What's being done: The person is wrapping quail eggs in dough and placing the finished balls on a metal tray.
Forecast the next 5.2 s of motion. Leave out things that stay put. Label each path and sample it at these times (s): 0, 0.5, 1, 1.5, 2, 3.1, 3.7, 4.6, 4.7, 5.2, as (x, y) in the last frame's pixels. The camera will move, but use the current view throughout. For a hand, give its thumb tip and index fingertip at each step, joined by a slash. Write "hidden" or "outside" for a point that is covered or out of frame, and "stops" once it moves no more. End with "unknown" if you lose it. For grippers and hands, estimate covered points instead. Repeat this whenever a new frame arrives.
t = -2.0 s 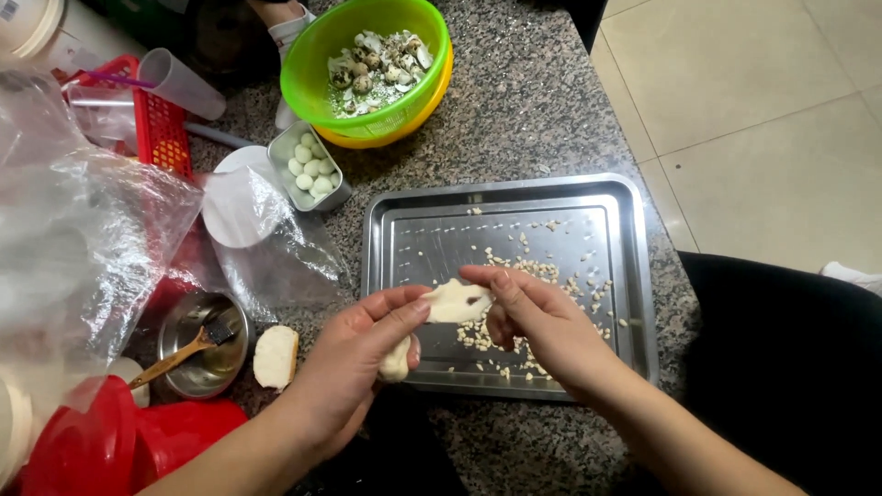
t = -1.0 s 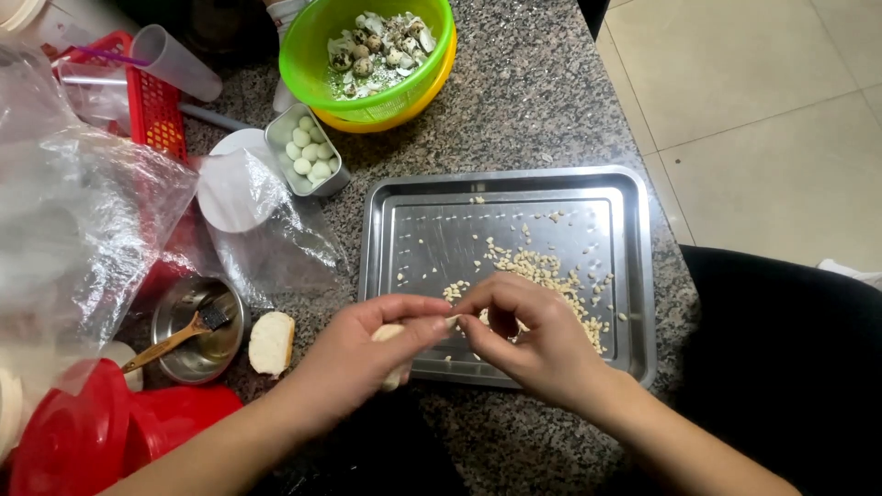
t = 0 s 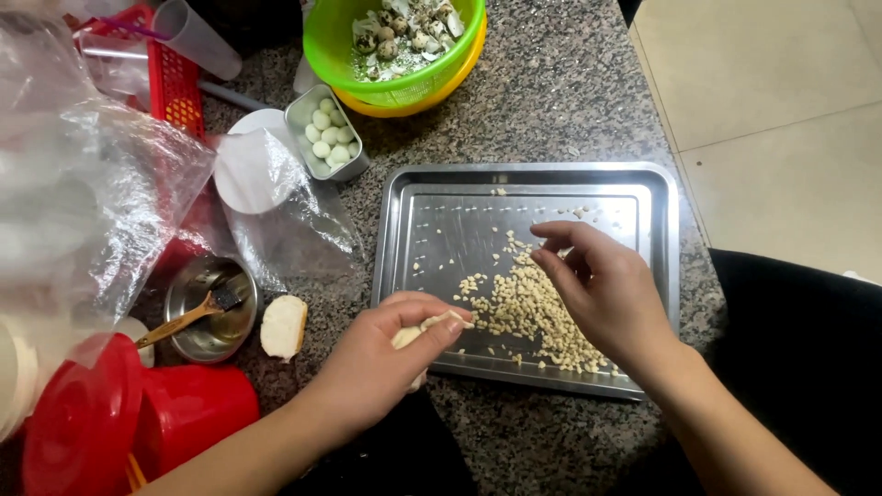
lump of pale dough: (416, 338) (432, 327) (440, 336) (420, 373) (407, 376) (425, 361) (450, 343) (446, 352) (447, 358) (440, 353)
left hand: (457, 323)/(471, 322) (463, 315)/(472, 306) (470, 319)/(477, 341) (452, 364)/(453, 389) (440, 367)/(453, 375) (455, 345)/(462, 346) (473, 323)/(479, 333) (477, 343)/(479, 343) (478, 349)/(480, 348) (464, 316)/(473, 323)
right hand: (540, 257)/(532, 239) (497, 304)/(482, 291) (488, 317)/(462, 292) (457, 356)/(463, 352) (540, 258)/(540, 279) (560, 263)/(571, 290) (494, 324)/(478, 308) (486, 346)/(483, 344) (486, 350)/(486, 349) (512, 297)/(554, 321)

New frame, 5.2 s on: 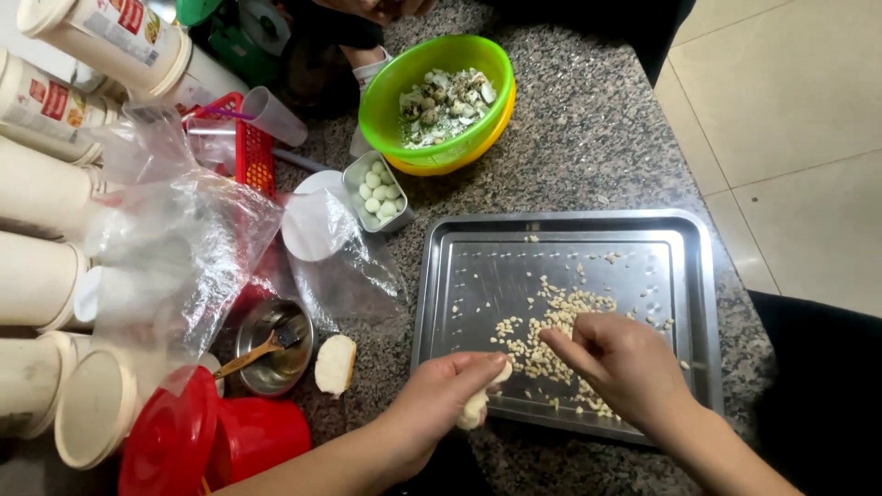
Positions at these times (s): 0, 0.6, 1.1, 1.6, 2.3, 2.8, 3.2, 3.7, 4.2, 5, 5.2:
lump of pale dough: (480, 393) (490, 378) (490, 377) (504, 392) (499, 371) (508, 365) (532, 368) (506, 326) (523, 314) (501, 367) (507, 373)
left hand: (502, 358)/(512, 364) (519, 349)/(528, 355) (520, 357)/(521, 369) (527, 376)/(517, 392) (519, 347)/(525, 355) (534, 351)/(530, 357) (554, 355)/(541, 371) (525, 283)/(531, 293) (538, 289)/(542, 294) (518, 331)/(519, 323) (531, 330)/(530, 330)
right hand: (549, 340)/(592, 364) (530, 366)/(516, 344) (529, 370)/(522, 361) (553, 365)/(549, 373) (539, 359)/(519, 337) (538, 355)/(534, 352) (557, 340)/(562, 359) (572, 298)/(574, 329) (556, 279)/(538, 254) (536, 335)/(504, 307) (540, 337)/(509, 314)

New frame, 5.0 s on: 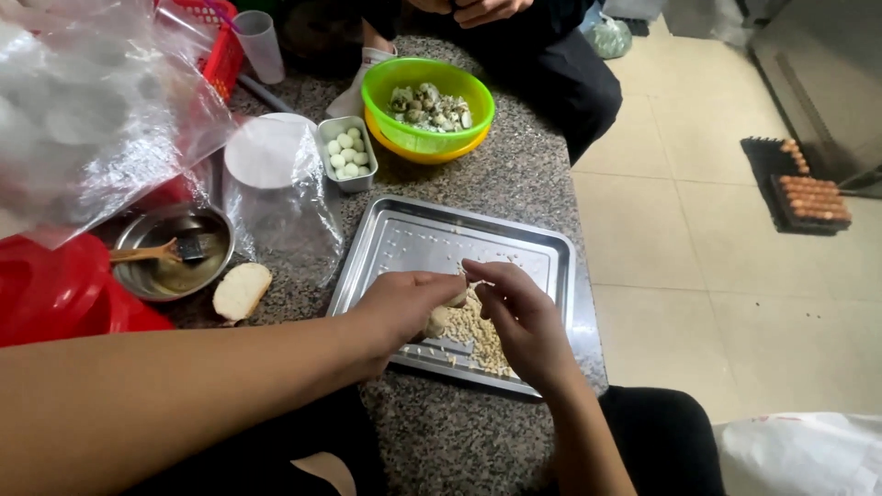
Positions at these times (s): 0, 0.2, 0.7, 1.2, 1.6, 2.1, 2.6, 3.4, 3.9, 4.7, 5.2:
lump of pale dough: (444, 311) (449, 316) (446, 336) (443, 331) (430, 332) (430, 347) (431, 352) (424, 354) (416, 365) (402, 386) (425, 368)
left hand: (472, 281)/(459, 288) (487, 279)/(467, 295) (475, 300)/(472, 299) (469, 298)/(468, 309) (445, 286)/(453, 307) (448, 303)/(445, 334) (454, 311)/(449, 315) (443, 311)/(450, 321) (439, 326)/(445, 339) (423, 325)/(436, 348) (442, 318)/(446, 347)
right hand: (482, 289)/(466, 261) (485, 291)/(469, 267) (476, 307)/(468, 291) (486, 302)/(481, 308) (515, 281)/(507, 311) (499, 291)/(502, 298) (512, 282)/(512, 320) (480, 309)/(465, 294) (445, 334)/(438, 321) (487, 288)/(482, 283) (495, 310)/(487, 290)

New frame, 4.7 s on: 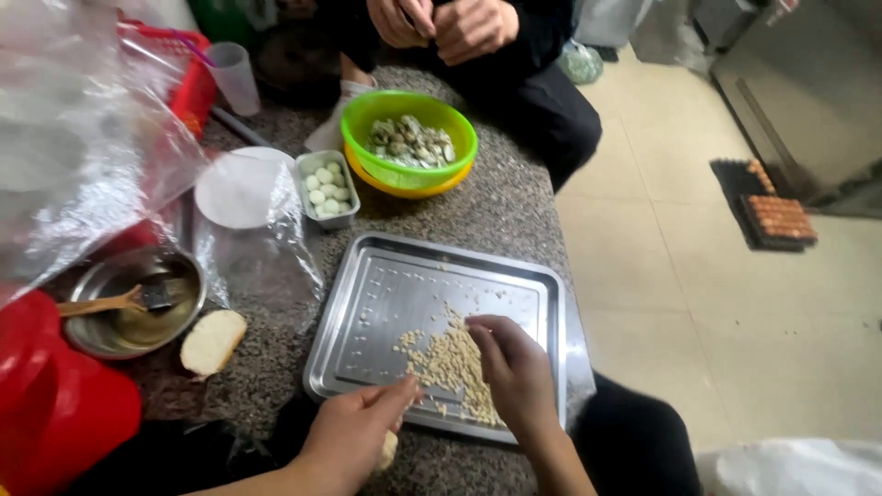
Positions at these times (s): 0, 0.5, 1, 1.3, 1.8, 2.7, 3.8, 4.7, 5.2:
lump of pale dough: (387, 444) (411, 423) (401, 440) (403, 448) (395, 437) (415, 409) (425, 418) (409, 420) (411, 416)
left hand: (408, 375)/(423, 398) (429, 368)/(434, 399) (427, 393)/(434, 395) (431, 404)/(436, 405) (419, 384)/(423, 390) (454, 378)/(444, 386) (443, 378)/(443, 407) (421, 386)/(433, 400) (427, 388)/(437, 381)
right hand: (476, 332)/(470, 326) (485, 357)/(475, 333) (429, 402)/(418, 380) (434, 403)/(434, 404) (483, 341)/(474, 376) (472, 348)/(457, 335) (466, 363)/(458, 373) (517, 335)/(501, 315) (500, 330)/(494, 319)

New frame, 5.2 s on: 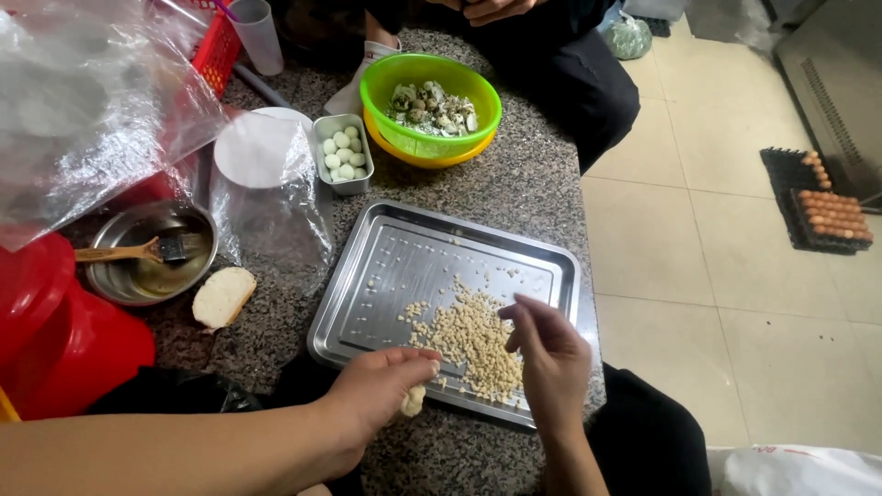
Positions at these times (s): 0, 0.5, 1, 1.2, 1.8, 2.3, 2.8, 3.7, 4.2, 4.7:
lump of pale dough: (413, 395) (425, 384) (443, 379) (446, 381) (435, 387) (441, 372) (444, 386) (428, 356) (395, 333) (430, 327)
left hand: (432, 369)/(443, 362) (452, 349)/(446, 370) (470, 340)/(467, 343) (467, 344)/(455, 365) (449, 342)/(449, 373) (448, 332)/(457, 346) (463, 345)/(469, 352) (439, 313)/(457, 323) (423, 310)/(421, 307) (462, 302)/(459, 318)
right hand: (513, 316)/(507, 304) (457, 357)/(449, 334) (478, 342)/(473, 349) (517, 318)/(496, 336) (514, 316)/(511, 300) (459, 347)/(443, 321) (471, 347)/(465, 348) (499, 309)/(482, 296) (475, 323)/(468, 311) (466, 326)/(460, 292)

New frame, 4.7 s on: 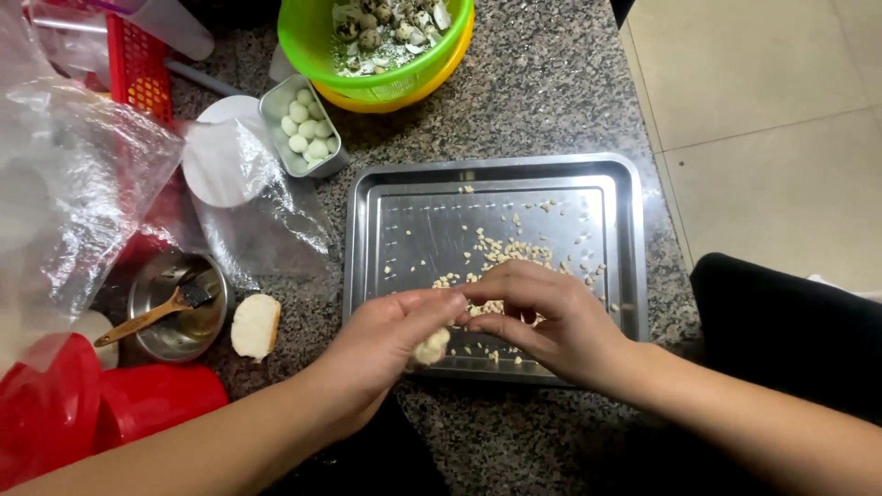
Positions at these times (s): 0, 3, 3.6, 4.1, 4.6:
lump of pale dough: (433, 340) (331, 448) (340, 456) (339, 435) (353, 415)
left hand: (462, 301)/(473, 306) (322, 430)/(341, 431) (324, 433)/(344, 435) (331, 410)/(352, 413) (360, 369)/(380, 371)
right hand: (475, 328)/(457, 289) (552, 214)/(587, 239) (564, 222)/(544, 209) (566, 223)/(575, 233) (558, 212)/(571, 226)

